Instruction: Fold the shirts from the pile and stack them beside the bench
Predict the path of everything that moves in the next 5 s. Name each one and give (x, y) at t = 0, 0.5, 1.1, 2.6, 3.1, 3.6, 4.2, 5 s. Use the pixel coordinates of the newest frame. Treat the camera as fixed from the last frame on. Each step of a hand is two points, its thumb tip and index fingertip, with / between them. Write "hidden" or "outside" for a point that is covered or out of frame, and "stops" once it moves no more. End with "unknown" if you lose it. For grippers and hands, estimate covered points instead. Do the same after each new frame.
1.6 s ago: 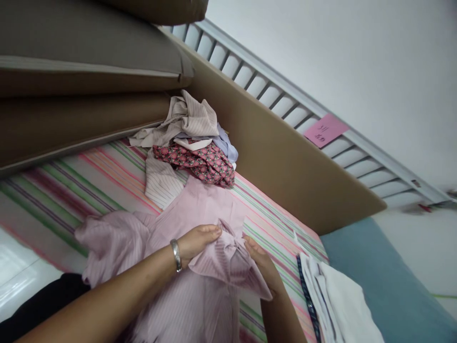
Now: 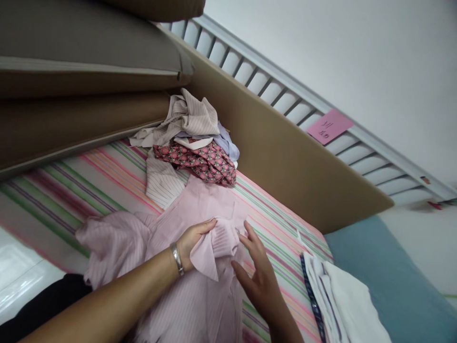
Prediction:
pale pink striped collared shirt: (187, 284) (187, 276) (192, 276) (186, 242) (187, 243) (186, 243) (185, 251) (185, 253)
left hand: (218, 220)/(231, 226) (228, 246)/(232, 233) (219, 241)/(221, 238) (221, 266)/(219, 266) (222, 278)/(220, 279) (218, 265)/(219, 262) (226, 297)/(234, 288) (228, 301)/(235, 293)
right hand: (235, 263)/(237, 237) (265, 240)/(253, 238) (273, 210)/(270, 214) (257, 198)/(253, 201) (249, 189)/(249, 190) (250, 194)/(253, 193) (231, 203)/(234, 199) (226, 195)/(226, 194)

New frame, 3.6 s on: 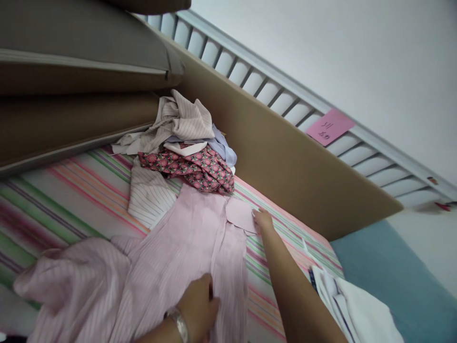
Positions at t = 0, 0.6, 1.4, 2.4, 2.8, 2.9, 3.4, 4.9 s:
pale pink striped collared shirt: (177, 269) (175, 278) (176, 281) (178, 281) (178, 281) (178, 282) (179, 281) (174, 291)
left hand: (215, 299)/(216, 294) outside/(236, 327) outside/(237, 332) outside/(233, 328) outside/(231, 335) outside/(231, 337) outside/(234, 338) outside
right hand: (249, 204)/(252, 202) (229, 215)/(232, 210) (223, 207)/(223, 204) (251, 232)/(248, 221) (247, 229)/(245, 221) (242, 228)/(243, 223) (241, 227)/(244, 218) (232, 242)/(238, 227)

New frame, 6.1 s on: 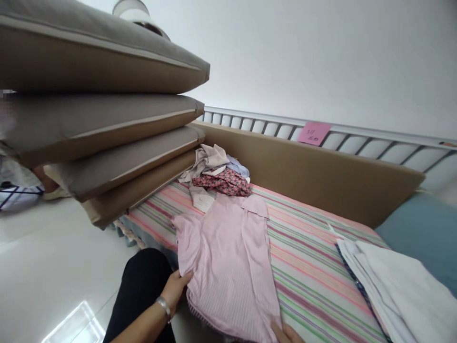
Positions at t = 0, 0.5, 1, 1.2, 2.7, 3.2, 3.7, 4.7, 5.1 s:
pale pink striped collared shirt: (230, 267) (228, 260) (228, 254) (222, 240) (247, 244) (242, 244) (233, 236) (242, 267) (242, 268)
left hand: (195, 272)/(195, 271) (189, 249)/(187, 249) (188, 221)/(189, 222) (194, 220)/(196, 221) unknown

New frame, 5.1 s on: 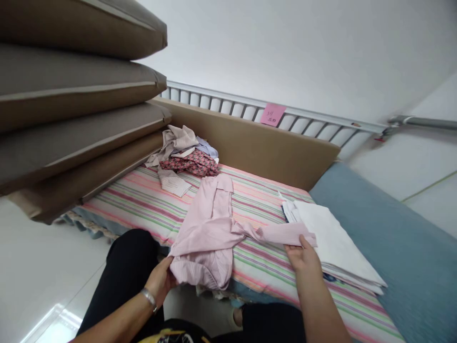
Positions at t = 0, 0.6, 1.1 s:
right hand: (295, 237)/(297, 233) (320, 217)/(316, 215) (272, 239)/(271, 238)

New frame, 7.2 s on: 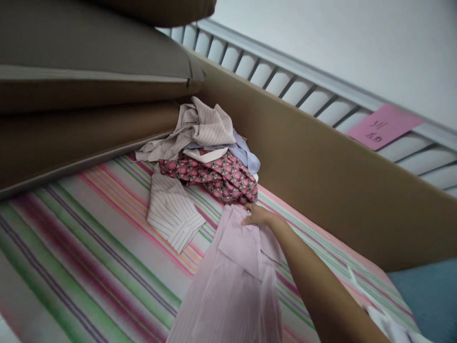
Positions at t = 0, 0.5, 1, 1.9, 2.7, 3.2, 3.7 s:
pale pink striped collared shirt: (232, 291) (223, 337) outside hidden outside outside outside
right hand: (245, 224)/(243, 210) (248, 221)/(249, 217) (291, 259)/(291, 251) outside (271, 221)/(271, 218) outside outside

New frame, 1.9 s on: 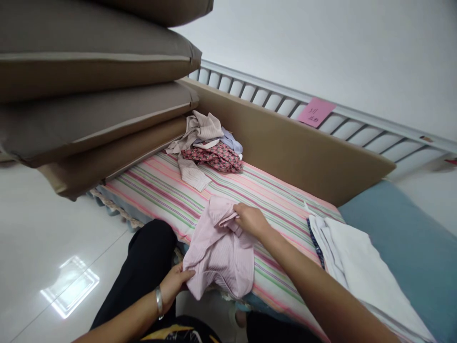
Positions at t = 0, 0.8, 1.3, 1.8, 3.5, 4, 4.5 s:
pale pink striped collared shirt: (221, 252) (225, 231) (224, 231) (225, 235) (234, 223) (235, 215) (235, 214)
right hand: (239, 217)/(235, 214) (244, 172)/(245, 172) (269, 245)/(266, 245) (238, 284)/(232, 276) (252, 201)/(250, 202) (263, 188)/(254, 190) (262, 234)/(257, 236)

